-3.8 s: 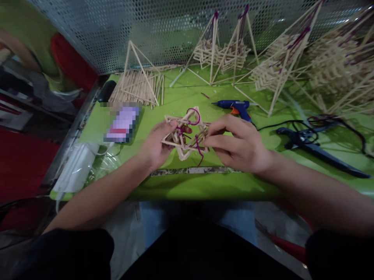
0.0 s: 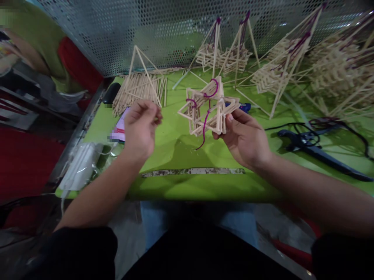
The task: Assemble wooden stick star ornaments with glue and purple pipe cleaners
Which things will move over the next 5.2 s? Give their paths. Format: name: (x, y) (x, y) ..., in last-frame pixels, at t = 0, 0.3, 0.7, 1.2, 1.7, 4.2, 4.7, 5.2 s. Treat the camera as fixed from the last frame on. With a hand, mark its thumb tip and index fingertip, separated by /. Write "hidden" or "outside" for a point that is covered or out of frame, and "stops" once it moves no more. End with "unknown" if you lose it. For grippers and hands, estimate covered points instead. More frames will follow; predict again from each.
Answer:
woven stick star with purple cords: (207, 109) (210, 108) (212, 106) (213, 106) (211, 103) (206, 112) (206, 121) (203, 121)
wooden stick pyramid frame: (141, 79) (141, 79) (141, 79) (141, 79) (141, 79) (206, 113) (213, 128) (204, 129)
left hand: (156, 100)/(150, 109) (125, 102)/(121, 105) (126, 109)/(126, 108) (131, 116)/(131, 115) (172, 109)/(172, 121) (207, 118)/(207, 121) (211, 128)/(206, 133) (182, 132)/(182, 134)
right hand: (222, 115)/(217, 113) (222, 110)/(221, 115) (222, 108)/(222, 111) (223, 107)/(222, 112) (221, 109)/(221, 109) (208, 101)/(206, 104) (205, 110)/(204, 112) (205, 116)/(204, 115)

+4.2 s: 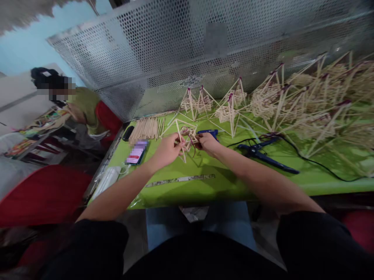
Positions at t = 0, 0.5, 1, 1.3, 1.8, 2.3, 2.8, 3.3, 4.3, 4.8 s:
woven stick star with purple cords: (190, 138) (192, 145) (188, 145) (185, 146) (183, 148) (182, 149) (180, 150) (179, 147) (180, 148) (178, 145)
wooden stick pyramid frame: (182, 141) (188, 149) (187, 150) (186, 151) (180, 150) stops
left hand: (185, 144)/(184, 145) (188, 149)/(186, 153) (173, 153)/(173, 155) (174, 153)/(172, 154) (167, 144)/(166, 150) (167, 141)/(167, 147) (167, 140)/(170, 143) (168, 140)/(170, 143) (161, 132)/(167, 128) (168, 121)/(169, 122)
right hand: (189, 132)/(190, 133) (189, 138)/(190, 139) (189, 141)/(190, 141) (188, 144)/(193, 147) (187, 143)/(191, 147) (197, 157)/(203, 159) (201, 157)/(201, 159) (191, 143)/(194, 144) (176, 135)/(178, 136) (172, 129)/(175, 133)

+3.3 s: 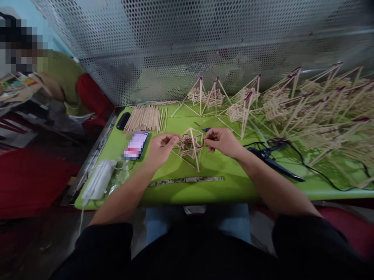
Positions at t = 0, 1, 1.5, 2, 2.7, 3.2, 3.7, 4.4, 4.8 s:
woven stick star with purple cords: (190, 145) (193, 147) (193, 144) (190, 148) (190, 145) (191, 140) stops
left hand: (180, 137)/(179, 140) (173, 127)/(179, 123) (182, 115)/(182, 115) (180, 142)/(182, 139) (185, 136)/(183, 135) (185, 124)/(187, 123) (191, 124)/(191, 123) (196, 120)/(191, 122) (190, 117)/(194, 121)
right hand: (203, 142)/(206, 143) (190, 131)/(194, 134) (187, 125)/(191, 130) (185, 125)/(189, 130) (189, 126)/(194, 130) (190, 123)/(196, 126) (191, 120)/(193, 121) (195, 123)/(194, 115) (184, 131)/(194, 129)

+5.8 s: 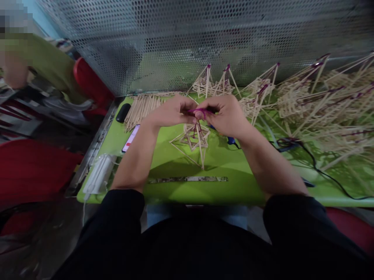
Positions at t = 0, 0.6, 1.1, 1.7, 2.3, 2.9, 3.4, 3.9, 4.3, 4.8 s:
woven stick star with purple cords: (196, 136) (200, 137) (200, 138) (199, 139) (201, 137) (199, 136) (198, 136) (199, 138) (201, 139) (198, 125)
wooden stick pyramid frame: (194, 141) (200, 141) (199, 142) (200, 142) (200, 142) (198, 140) (198, 141) (198, 141) (200, 145) (197, 131)
left hand: (200, 126)/(196, 120) (200, 126)/(198, 125) (198, 122)/(198, 125) (209, 117)/(193, 123) (213, 111)/(198, 118) (205, 108)/(198, 112) (205, 109)/(196, 113) (203, 134)/(198, 128) (206, 129)/(200, 131) (205, 101)/(200, 108)
right hand: (195, 113)/(195, 118) (194, 107)/(195, 109) (202, 119)/(204, 116) (202, 127)/(213, 128) (197, 121)/(213, 124) (198, 117)/(207, 120) (194, 120)/(200, 121) (195, 120)/(199, 123) (195, 111)/(205, 117) (203, 106)/(211, 111)

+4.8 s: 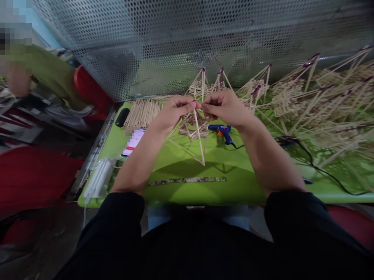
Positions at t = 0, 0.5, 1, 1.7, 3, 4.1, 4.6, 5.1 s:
woven stick star with purple cords: (194, 127) (200, 120) (203, 127) (197, 128) (193, 132) (195, 134) (198, 138) (196, 140)
wooden stick pyramid frame: (192, 132) (198, 127) (201, 132) (197, 134) (193, 139) (196, 142) (198, 145) (194, 149)
left hand: (199, 104)/(196, 110) (194, 106)/(204, 105) (194, 112)/(204, 105) (197, 106)/(196, 101) (204, 105)/(186, 107) (201, 105)/(182, 110) (205, 111)/(180, 108) (209, 116)/(183, 110)
right hand: (198, 108)/(205, 113) (205, 107)/(210, 115) (200, 105)/(209, 117) (198, 108)/(207, 115) (199, 110)/(196, 108) (199, 110)/(203, 115) (209, 108)/(201, 109) (203, 114)/(198, 118)

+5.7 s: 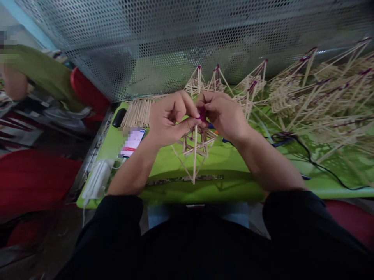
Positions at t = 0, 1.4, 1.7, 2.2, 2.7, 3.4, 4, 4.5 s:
wooden stick pyramid frame: (195, 149) (191, 145) (191, 145) (195, 143) (196, 143) (194, 145) (201, 148) (203, 146)
left hand: (202, 136)/(177, 121) (198, 119)/(183, 117) (199, 123)/(182, 115) (194, 120)/(189, 115) (197, 111)/(197, 108) (198, 119)/(195, 124) (208, 120)/(202, 121) (209, 137)/(207, 133)
right hand: (198, 102)/(204, 110) (204, 105)/(200, 104) (191, 118)/(202, 113) (192, 102)/(207, 109) (195, 94)/(207, 101) (203, 84)/(215, 103) (200, 93)/(214, 103) (195, 111)/(210, 114)

